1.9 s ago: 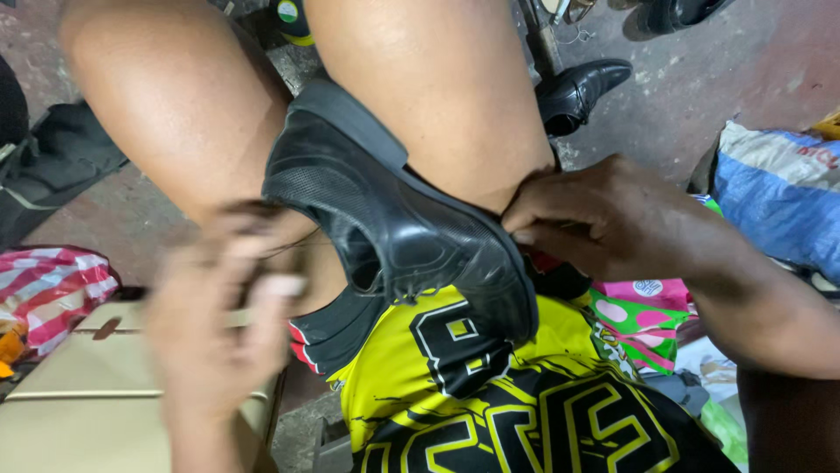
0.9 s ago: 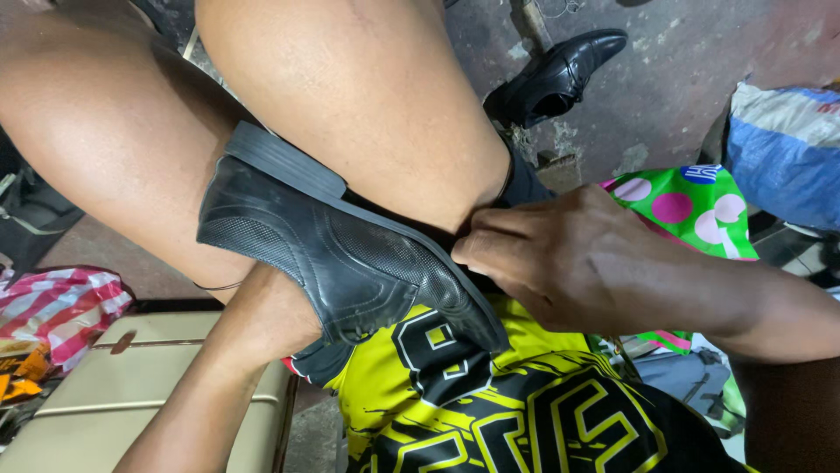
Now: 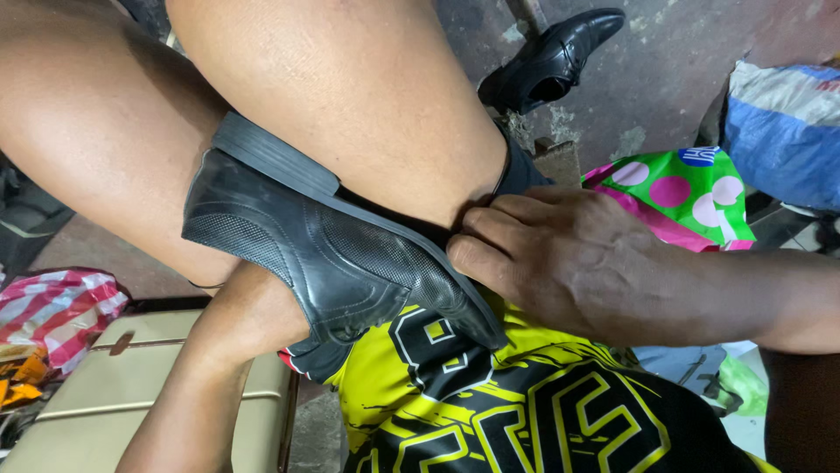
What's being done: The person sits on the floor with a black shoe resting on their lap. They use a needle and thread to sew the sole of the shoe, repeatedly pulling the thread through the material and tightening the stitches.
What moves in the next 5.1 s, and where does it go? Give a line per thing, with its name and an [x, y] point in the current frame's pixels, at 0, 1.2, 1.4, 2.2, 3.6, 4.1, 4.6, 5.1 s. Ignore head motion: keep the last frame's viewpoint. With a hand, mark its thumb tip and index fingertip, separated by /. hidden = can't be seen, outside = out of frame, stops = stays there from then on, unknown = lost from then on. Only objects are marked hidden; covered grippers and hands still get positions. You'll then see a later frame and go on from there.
black leather shoe: [335, 243] [343, 242] [343, 245] [308, 252] [311, 240] [316, 267] [300, 252] [296, 245]
sewing awl with hooked needle: hidden hidden hidden [433, 276] [490, 297] [429, 327] [410, 332] [418, 285]
black sewing thread: [207, 285] [229, 287] [226, 291] [197, 305] stops
left hand: [356, 274]/[354, 246] [372, 274]/[365, 240] [379, 282]/[373, 252] [387, 366]/[381, 288] [379, 321]/[374, 274] [358, 350]/[336, 279] [362, 336]/[341, 277] [371, 315]/[360, 263]
right hand: [501, 276]/[470, 253] [527, 278]/[467, 248] [525, 288]/[463, 251] [454, 299]/[456, 263] [456, 375]/[416, 269] [483, 333]/[437, 319] [470, 344]/[412, 324] [501, 311]/[427, 276]

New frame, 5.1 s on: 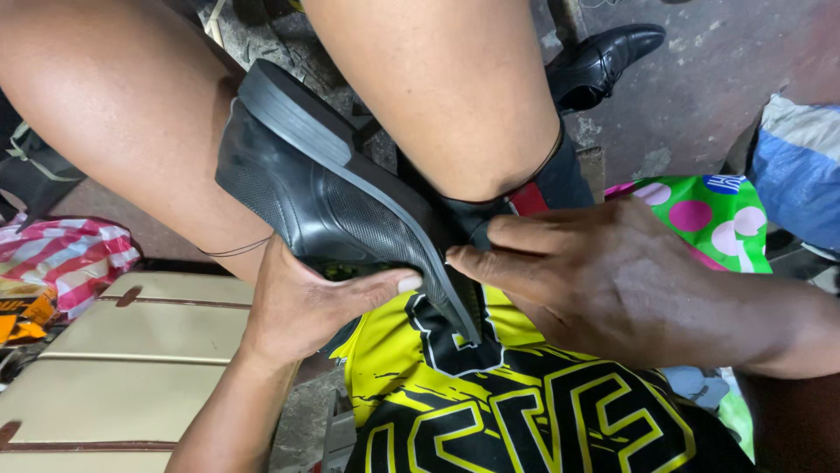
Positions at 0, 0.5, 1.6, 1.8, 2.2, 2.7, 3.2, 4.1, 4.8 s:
black leather shoe: [341, 204] [344, 193] [360, 179] [371, 187] [408, 205] [408, 202] [376, 212] [365, 206] [362, 217]
sewing awl with hooked needle: [453, 260] hidden hidden hidden hidden hidden hidden hidden [508, 220]
black sewing thread: [236, 250] [236, 250] [236, 250] [236, 250] [247, 251] [312, 288] [227, 226] [222, 217] [226, 224]
left hand: [407, 282]/[400, 231] [430, 262]/[403, 230] [443, 244]/[430, 218] [400, 267]/[372, 225] [194, 255]/[166, 232] [240, 255]/[264, 265] [374, 248]/[391, 213] [368, 250]/[380, 218] [363, 254]/[374, 222]
right hand: [533, 295]/[464, 252] [543, 307]/[478, 252] [493, 240]/[482, 220] [510, 222]/[508, 226] [532, 233]/[524, 222] [538, 236]/[528, 229] [510, 242]/[504, 236] [529, 258]/[493, 217] [503, 237]/[569, 214]

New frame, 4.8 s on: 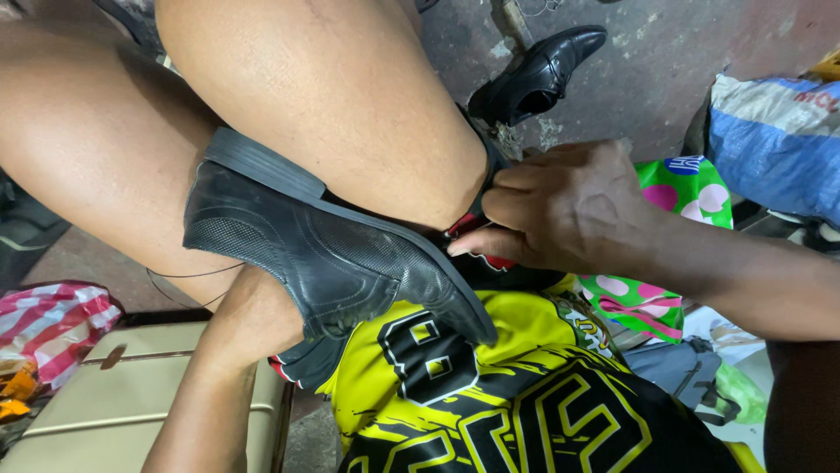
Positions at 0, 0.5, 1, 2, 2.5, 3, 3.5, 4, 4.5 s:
black leather shoe: [331, 247] [339, 239] [310, 224] [291, 226] [300, 218] [293, 217] [317, 260] [323, 248] [327, 249]
sewing awl with hooked needle: [462, 234] hidden hidden [554, 242] [534, 247] [514, 252] [495, 257] [474, 259] hidden
black sewing thread: [190, 276] [202, 271] [230, 269] [220, 279] [217, 267] [234, 262] [169, 307] [215, 285] [176, 275]
left hand: [336, 282]/[343, 250] [370, 317]/[348, 281] [460, 259]/[452, 237] [431, 291]/[440, 211] [479, 315]/[442, 156] [488, 291]/[430, 134] [252, 300]/[253, 283] [101, 271]/[94, 318] [317, 294]/[319, 277]
right hand: [459, 250]/[519, 220] [501, 256]/[563, 216] [498, 243]/[550, 207] [524, 279]/[519, 277] [620, 98]/[627, 98] [545, 240]/[512, 193] [490, 292]/[463, 232] [431, 310]/[429, 242] [480, 321]/[459, 213]

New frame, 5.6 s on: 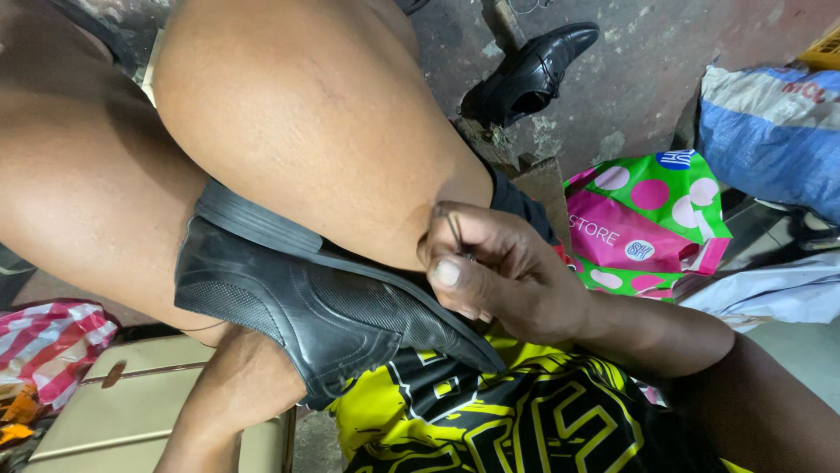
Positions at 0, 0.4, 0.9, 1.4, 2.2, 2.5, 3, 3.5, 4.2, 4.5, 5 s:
black leather shoe: [322, 296] [328, 292] [323, 282] [314, 310] [299, 314] [297, 293] [289, 275] [293, 260] [300, 269] [316, 276] [336, 281]
sewing awl with hooked needle: [461, 244] [478, 209] [473, 251] [441, 306] [395, 384] [396, 361] [406, 301] [405, 283] hidden hidden hidden
black sewing thread: [197, 328] [195, 331] [203, 365] [504, 256] [170, 372] stops
left hand: [342, 331]/[349, 298] [328, 340]/[339, 303] [365, 318]/[365, 295] [320, 379]/[317, 337] [335, 379]/[336, 350] [342, 370]/[337, 332] [382, 335]/[340, 279] [397, 329]/[339, 276] [396, 319]/[356, 279] [379, 341]/[372, 311] [84, 358]/[68, 352]
right hand: [444, 266]/[460, 285] [456, 234]/[475, 256] [461, 266]/[460, 288] [556, 242]/[522, 200] [463, 381]/[398, 380] [477, 376]/[403, 352] [480, 317]/[410, 294] [465, 311]/[405, 289] [429, 316]/[428, 293] [466, 300]/[447, 294] [459, 282]/[453, 275]

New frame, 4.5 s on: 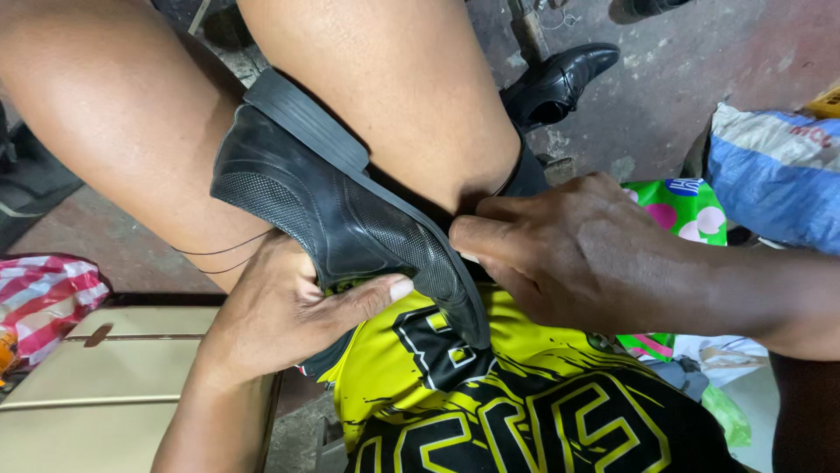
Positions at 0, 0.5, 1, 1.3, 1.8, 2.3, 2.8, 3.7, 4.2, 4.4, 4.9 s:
black leather shoe: [348, 210] [366, 221] [389, 211] [368, 214] [352, 214] [346, 218] [343, 219] [333, 193] [351, 198] stops
sewing awl with hooked needle: hidden hidden hidden hidden hidden hidden hidden hidden [525, 269] [532, 262] [550, 242]
black sewing thread: [220, 255] [220, 255] [264, 253] [251, 247] [231, 236] [226, 240] [230, 243] [300, 244] [402, 259] [420, 261] [299, 248]
left hand: [402, 286]/[397, 257] [97, 261]/[82, 253] [246, 281]/[239, 270] [296, 247]/[313, 258] [370, 249]/[370, 210] [358, 250]/[361, 214] [354, 256]/[360, 220] [474, 237]/[469, 224] [356, 278]/[382, 231] [351, 266]/[379, 233] [458, 307]/[485, 207]
right hand: [495, 256]/[476, 249] [490, 238]/[483, 232] [508, 238]/[499, 232] [504, 243]/[479, 232] [505, 254]/[470, 232] [514, 245]/[484, 227] [477, 234]/[547, 209] [512, 269]/[539, 226] [503, 303]/[505, 303] [483, 272]/[470, 241] [530, 284]/[531, 288]

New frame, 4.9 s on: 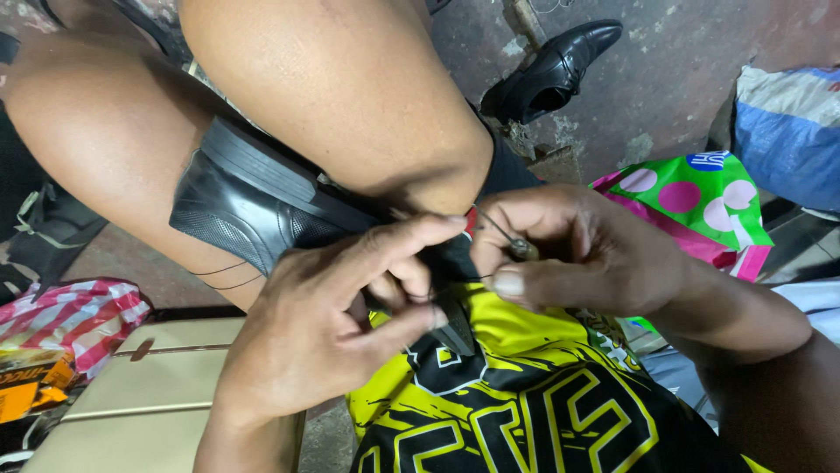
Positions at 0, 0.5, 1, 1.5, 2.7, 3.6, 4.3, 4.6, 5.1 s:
black leather shoe: [289, 213] [284, 213] [285, 205] [320, 246] [325, 243] [324, 238] [320, 249] stops
sewing awl with hooked needle: [514, 243] [503, 244] [492, 245] [481, 245] hidden [505, 210] [506, 118] [459, 182] [461, 186]
black sewing thread: [230, 276] [439, 208] [435, 207] [428, 225] [181, 262] [168, 245] [165, 243] [172, 246] [155, 237]
left hand: [429, 313]/[441, 215] [444, 327]/[394, 154] [451, 300]/[385, 117] [266, 294]/[257, 291] [276, 286]/[267, 294] [298, 288]/[313, 268] [316, 304]/[331, 281] [334, 306]/[332, 267] [300, 316]/[300, 279]
right hand: [495, 287]/[500, 290] [653, 35]/[649, 34] [497, 249]/[468, 205] [469, 292]/[436, 220] [499, 314]/[468, 196] [486, 240]/[484, 227] [492, 179]/[486, 204] [436, 210]/[449, 232] [430, 211]/[445, 230]

